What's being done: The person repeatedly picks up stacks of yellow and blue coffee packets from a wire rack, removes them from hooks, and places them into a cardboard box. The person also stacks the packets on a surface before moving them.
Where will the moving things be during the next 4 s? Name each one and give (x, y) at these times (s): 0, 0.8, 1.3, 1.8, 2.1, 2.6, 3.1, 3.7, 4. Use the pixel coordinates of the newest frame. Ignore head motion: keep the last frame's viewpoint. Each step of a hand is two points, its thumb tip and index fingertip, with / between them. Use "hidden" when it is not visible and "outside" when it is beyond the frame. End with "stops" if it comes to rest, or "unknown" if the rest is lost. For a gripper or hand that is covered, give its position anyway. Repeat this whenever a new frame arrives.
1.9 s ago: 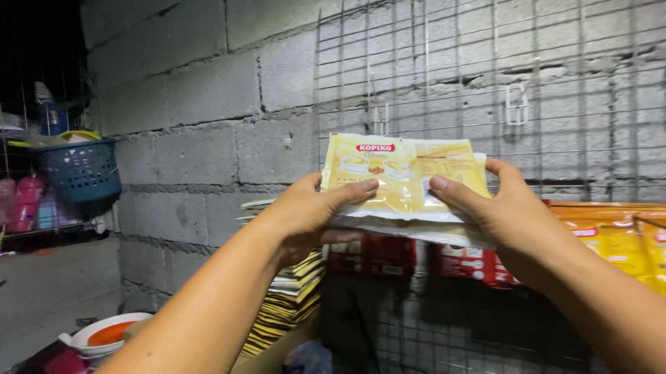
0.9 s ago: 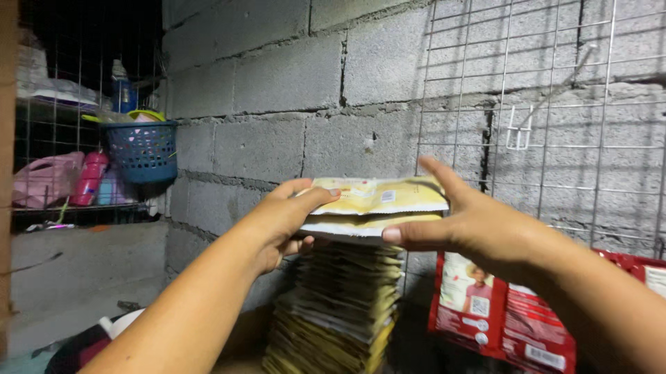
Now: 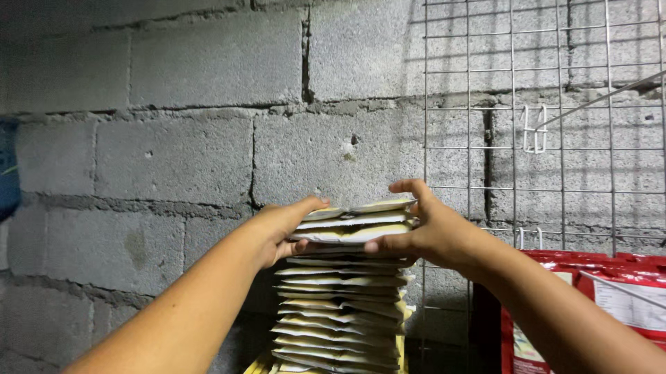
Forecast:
left hand: (328, 200)/(325, 220) (328, 233)/(316, 218) (293, 198)/(289, 199) (275, 189)/(288, 190) (267, 194)/(290, 215) (286, 195)/(292, 206) (271, 193)/(279, 214) (335, 228)/(320, 213) (357, 241)/(341, 227)
right hand: (369, 246)/(388, 194) (371, 243)/(392, 194) (389, 206)/(400, 179) (395, 205)/(405, 180) (437, 200)/(439, 191) (416, 218)/(421, 215) (426, 222)/(433, 219) (413, 256)/(437, 227) (420, 266)/(439, 238)

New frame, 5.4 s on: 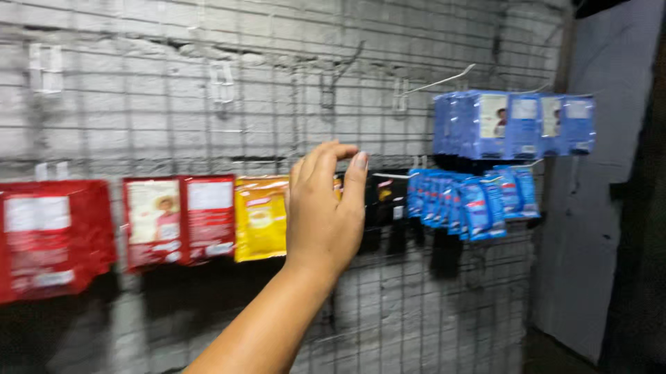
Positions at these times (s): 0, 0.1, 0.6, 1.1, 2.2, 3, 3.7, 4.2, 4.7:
bunch of blue coffee packets: (508, 127) (508, 127) (508, 127) (518, 117) (503, 129) (523, 123) stops
left hand: (361, 156)/(353, 149) (399, 146)/(391, 144) (483, 130)/(468, 133) (495, 108)/(480, 108) (495, 90)/(461, 95) (523, 82)/(496, 90) (524, 93)/(482, 100) stops
right hand: outside/(479, 17) (526, 6)/(495, 32) (520, 117)/(510, 123) (529, 108)/(527, 105) (486, 109)/(479, 104) (519, 93)/(480, 95) (517, 95)/(488, 95) (519, 95)/(490, 89) (518, 87)/(493, 92)

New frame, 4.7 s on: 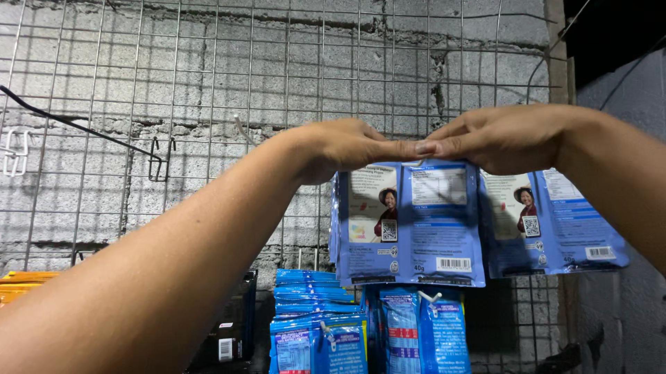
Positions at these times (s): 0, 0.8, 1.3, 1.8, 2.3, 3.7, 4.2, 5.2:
bunch of blue coffee packets: (410, 222) (418, 225) (422, 224) (424, 218) (431, 217) (234, 227) (115, 232) outside
left hand: (422, 151)/(398, 165) (418, 155)/(396, 174) (417, 154)/(405, 168) (402, 146)/(400, 157) (414, 141)/(412, 148) (163, 217)/(207, 222) outside/(68, 220) unknown
right hand: (431, 146)/(424, 155) (427, 147)/(417, 155) (426, 148)/(426, 162) (417, 140)/(424, 160) (419, 140)/(431, 154) (258, 146)/(271, 163) (136, 138)/(160, 154) outside

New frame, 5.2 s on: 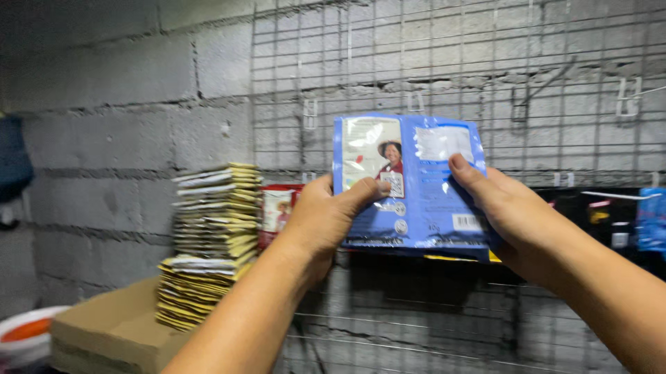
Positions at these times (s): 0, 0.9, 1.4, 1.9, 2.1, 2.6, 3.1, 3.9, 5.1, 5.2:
bunch of blue coffee packets: (410, 185) (168, 221) (187, 217) (149, 240) (139, 251) (137, 282) (141, 294) (138, 301) (124, 300) (125, 300)
left hand: (383, 186)/(384, 182) (149, 219)/(170, 221) (168, 216)/(182, 219) (145, 237)/(157, 245) (138, 248)/(149, 254) (137, 284)/(145, 286) (143, 297)/(150, 294) (138, 315)/(143, 311) (122, 310)/(133, 305) (124, 310)/(132, 305)
right hand: (457, 161)/(435, 181) (209, 212)/(223, 218) (217, 206)/(226, 213) (182, 233)/(193, 248) (173, 248)/(186, 263) (170, 289)/(172, 299) (169, 303)/(169, 309) (158, 308)/(165, 318) (142, 313)/(147, 318) (145, 310)/(149, 320)

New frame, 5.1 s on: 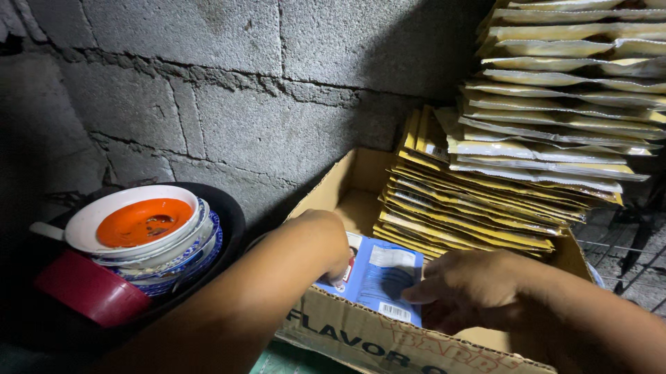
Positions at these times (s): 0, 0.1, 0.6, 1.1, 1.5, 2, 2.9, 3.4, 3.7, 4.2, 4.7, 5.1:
small bunch of pale yellow Kopiko packets: outside outside outside outside outside outside outside outside (521, 74) (523, 99) (517, 106) (497, 139)
bunch of blue coffee packets: (362, 276) (363, 277) (361, 276) (365, 267) (363, 266) (366, 263) (338, 270) stops
tall stack of pale yellow Kopiko packets: (557, 104) (557, 104) (557, 104) (557, 104) (557, 104) (557, 104) (557, 104) (557, 104) (530, 188) (539, 216) (531, 220) (525, 238)
left hand: (334, 283)/(330, 261) (335, 281)/(328, 260) (327, 301)/(330, 257) (333, 300)/(344, 237) (336, 300)/(340, 236) (345, 303)/(345, 238) (488, 263)/(466, 237) outside (652, 156)/(592, 90) (595, 192)/(544, 136) (564, 204)/(510, 156) (525, 204)/(444, 164)
right hand: (412, 301)/(397, 298) (411, 292)/(409, 305) (399, 296)/(402, 317) (408, 285)/(404, 289) (407, 292)/(410, 292) (406, 280)/(411, 295) (494, 249)/(480, 230) outside (652, 101)/(568, 138) (660, 146)/(602, 129) (600, 180)/(586, 140) (551, 199)/(561, 170)

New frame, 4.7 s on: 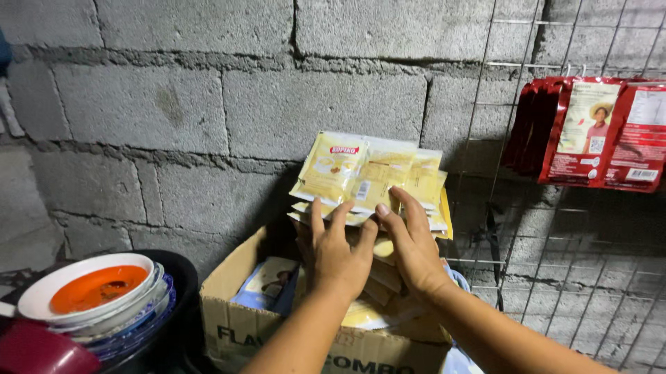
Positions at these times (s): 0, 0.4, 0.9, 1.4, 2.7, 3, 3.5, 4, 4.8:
small bunch of pale yellow Kopiko packets: (356, 175) (343, 193) (309, 217) (296, 227) (296, 257) (296, 257) hidden hidden hidden
tall stack of pale yellow Kopiko packets: (375, 239) (372, 250) (380, 243) (367, 250) (358, 245) (358, 245) (358, 245) hidden hidden
left hand: (374, 225)/(352, 202) (354, 226)/(319, 208) (339, 245)/(294, 228) (332, 245)/(293, 225) (535, 243)/(487, 192) outside outside outside outside
right hand: (385, 211)/(395, 191) (368, 223)/(382, 208) (342, 255)/(349, 234) (367, 241)/(381, 205) (525, 252)/(522, 210) outside outside outside outside

